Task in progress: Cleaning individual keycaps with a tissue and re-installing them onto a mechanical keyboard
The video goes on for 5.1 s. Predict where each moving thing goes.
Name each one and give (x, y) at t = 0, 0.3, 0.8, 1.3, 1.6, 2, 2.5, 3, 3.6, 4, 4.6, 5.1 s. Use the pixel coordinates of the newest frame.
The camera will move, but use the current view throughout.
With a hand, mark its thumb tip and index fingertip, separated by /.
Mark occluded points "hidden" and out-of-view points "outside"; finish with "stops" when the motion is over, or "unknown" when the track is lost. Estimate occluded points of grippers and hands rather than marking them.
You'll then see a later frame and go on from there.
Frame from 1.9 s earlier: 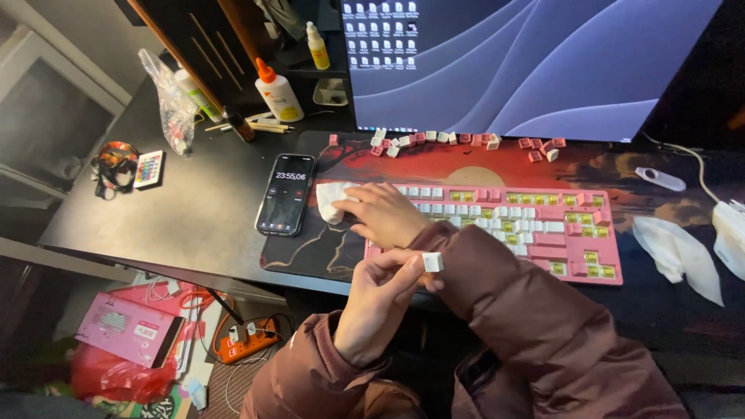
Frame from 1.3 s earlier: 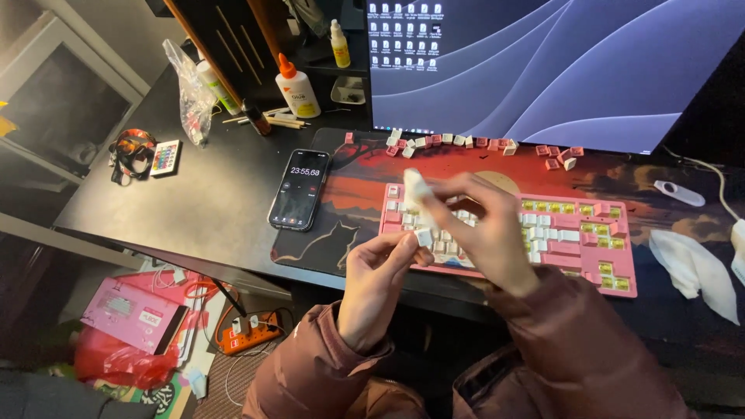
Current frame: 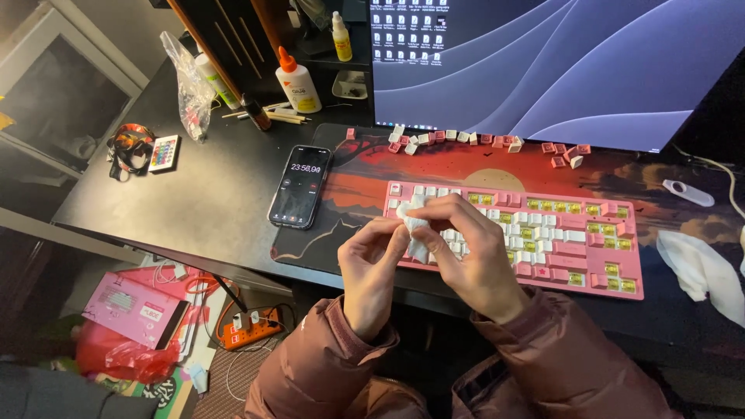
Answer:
small crumpled white tissue: (413, 218) (411, 217) (412, 199) (356, 195) stops
white keycap: (406, 225) (406, 223) (395, 208) (365, 191) (431, 233) (521, 244) (511, 254) stops
pink keycap: (572, 154) (572, 154) (572, 154) (572, 154) (572, 154) (572, 154) (572, 154) (572, 154) (572, 154) (538, 196) (486, 262) (488, 273)
left hand: (408, 228)/(411, 229) (408, 224)/(409, 224) (389, 209)/(393, 207) (357, 193)/(367, 192) (425, 231)/(429, 234) (380, 200)/(395, 199) (368, 190)/(379, 193) (367, 189)/(378, 193) (369, 187)/(381, 187) (374, 192)/(384, 193) (469, 269)/(485, 256) (479, 276)/(490, 279)
right hand: (413, 228)/(408, 212) (420, 214)/(406, 207) (423, 194)/(416, 185) (389, 208)/(379, 173) (439, 241)/(426, 228) (532, 265)/(528, 242) (516, 269)/(512, 251) (508, 276)/(507, 257) (526, 257)/(526, 255) (559, 168)/(551, 160) (486, 278)/(481, 254) (521, 279)/(515, 259)

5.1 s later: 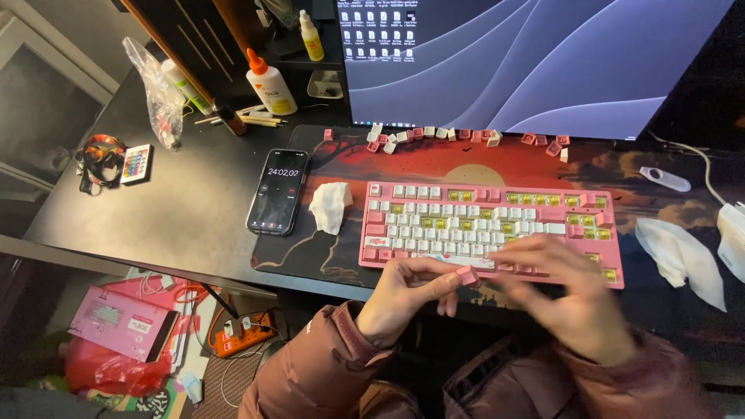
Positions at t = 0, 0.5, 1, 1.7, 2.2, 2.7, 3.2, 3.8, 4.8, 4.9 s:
large white wipe: (681, 257) (681, 257) (681, 257) (681, 257) (681, 257) (681, 257) (681, 257) hidden (667, 245) (671, 247)
pink keycap: (468, 275) (469, 274) (467, 293) (484, 304) (505, 328) (598, 272) hidden hidden (593, 271) (593, 271)
white keycap: (563, 155) (563, 155) (563, 155) (563, 155) (563, 155) (563, 155) (563, 155) (551, 162) (477, 289) (477, 289)
left hand: (459, 278)/(470, 280) (459, 282)/(475, 261) (454, 287)/(469, 303) (470, 306)/(486, 309) (495, 333)/(511, 330) (445, 266)/(455, 289) (414, 236)/(431, 262) (436, 262)/(457, 271) (468, 288)/(490, 277) (468, 289)/(490, 277)
right hand: (501, 280)/(494, 259) (661, 241)/(665, 220) (483, 323)/(475, 284) (505, 331)/(485, 309) (519, 346)/(513, 323) (605, 280)/(600, 267) (591, 267)/(596, 262) (547, 181)/(545, 149) (650, 251)/(662, 224) (653, 263)/(685, 236)

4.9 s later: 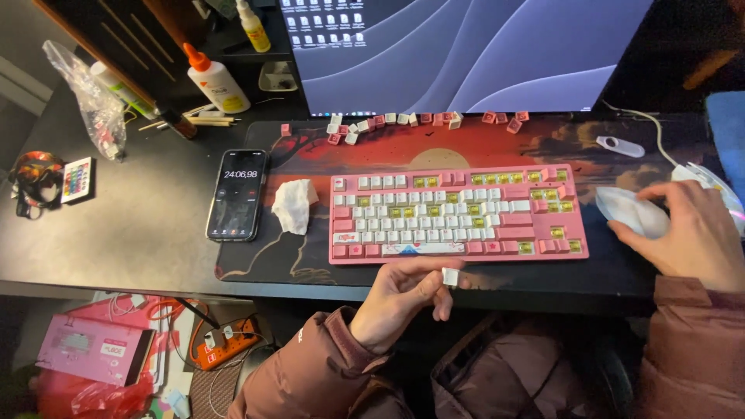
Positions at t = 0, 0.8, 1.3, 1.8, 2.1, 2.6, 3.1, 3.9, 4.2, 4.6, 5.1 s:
large white wipe: (632, 212) (645, 253) (655, 284) (477, 294) (461, 300) (467, 293) (458, 292) (462, 300) stops
left hand: (441, 277)/(462, 262) (440, 273)/(461, 262) (443, 273)/(464, 262) (444, 277)/(452, 275) (443, 279)/(450, 268) (441, 280)/(450, 267) (440, 280)/(450, 269) (440, 279)/(448, 269) (440, 282)/(448, 271) stops

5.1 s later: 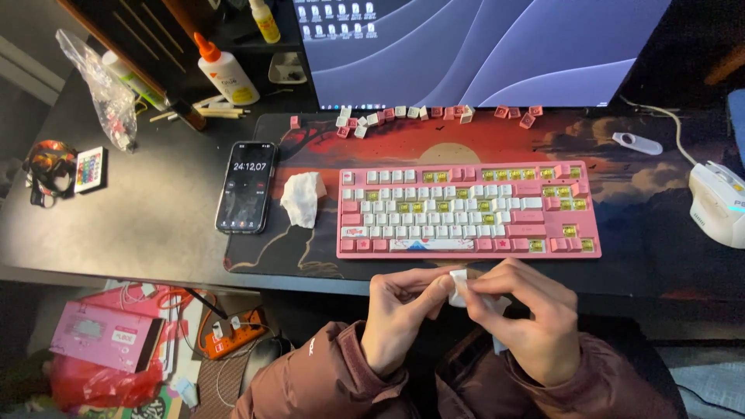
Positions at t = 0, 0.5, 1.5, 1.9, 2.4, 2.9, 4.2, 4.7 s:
small crumpled white tissue: (303, 199) (303, 199) (305, 186) (322, 175) (333, 202) (323, 197) (333, 160) (333, 160)
large white wipe: (480, 300) (706, 223) (682, 238) stops
white keycap: (458, 277) (444, 262) (319, 195) (327, 195) (330, 199) (325, 202) (494, 189) (499, 205)
left hand: (449, 281)/(458, 273) (432, 262)/(451, 258) (308, 202)/(316, 184) (319, 202)/(327, 187) (323, 208)/(328, 192) (325, 209)/(324, 193) (328, 194)/(346, 191) (302, 180)/(319, 176)
right hand: (465, 284)/(475, 293) (671, 225)/(697, 207) (312, 189)/(303, 170) (332, 197)/(337, 175) (320, 206)/(316, 186) (317, 199)/(313, 188) (498, 213)/(501, 196) (500, 234)/(493, 216)

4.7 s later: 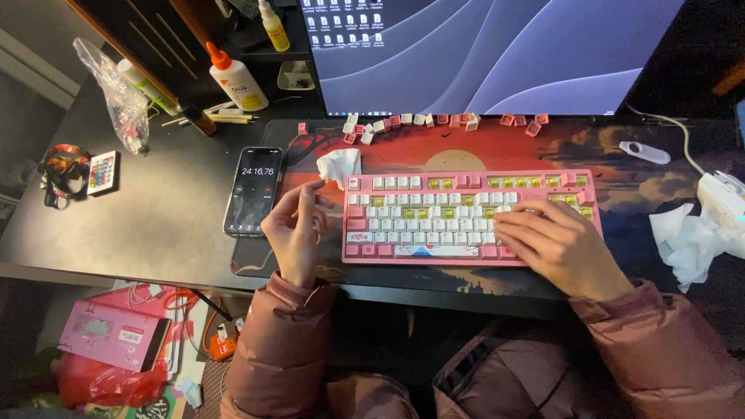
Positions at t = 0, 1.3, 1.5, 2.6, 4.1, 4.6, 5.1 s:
white keycap: (501, 213) (493, 227) stops
pink keycap: (533, 128) (488, 185) (465, 275) (463, 300) (543, 253) stops
pink keycap: (520, 120) (520, 120) (520, 120) (520, 120) (520, 120) (520, 120) (498, 162)
left hand: (306, 188)/(323, 184) (372, 229)/(385, 215) (437, 281)/(462, 262) (450, 296)/(472, 290) (347, 223)/(366, 254) (333, 212)/(352, 242) (376, 227)/(398, 249)
right hand: (502, 242)/(495, 224) (493, 204)/(488, 167) (468, 290)/(463, 259) (452, 322)/(466, 290) (541, 267)/(542, 257) (527, 158)/(528, 145) (501, 179)/(493, 148)

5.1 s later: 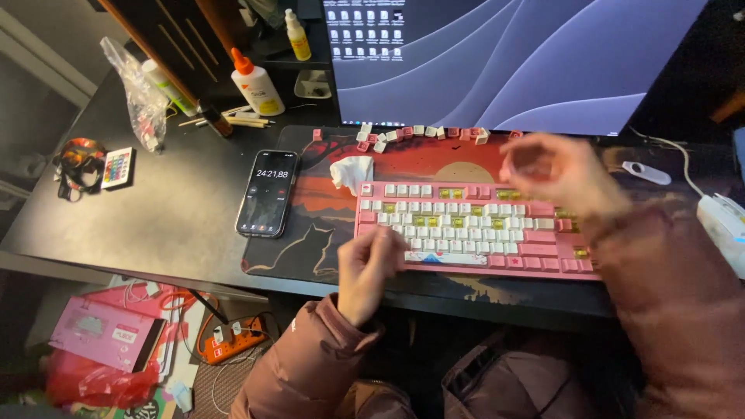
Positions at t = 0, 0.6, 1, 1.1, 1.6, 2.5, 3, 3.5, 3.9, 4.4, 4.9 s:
pink keycap: (508, 172) (458, 277) (469, 290) (472, 294) (601, 265) stops
pink keycap: (543, 138) (543, 138) (543, 138) (543, 138) (543, 138) (543, 138) (543, 138) (541, 136) (512, 232) (484, 263) (506, 279)
left hand: (389, 229)/(409, 252) (447, 276)/(463, 278) (457, 283)/(466, 289) (460, 286)/(468, 291) (408, 240)/(420, 256) (409, 242)/(418, 258) (499, 386)/(528, 380) unknown
right hand: (509, 189)/(502, 159) (463, 300)/(457, 262) (471, 309)/(467, 275) (471, 306)/(469, 283) (603, 275)/(604, 259) (601, 287)/(598, 272) (623, 234)/(611, 214) (535, 143)/(537, 143) (518, 245)/(503, 223) (488, 286)/(480, 260) (505, 300)/(502, 279)

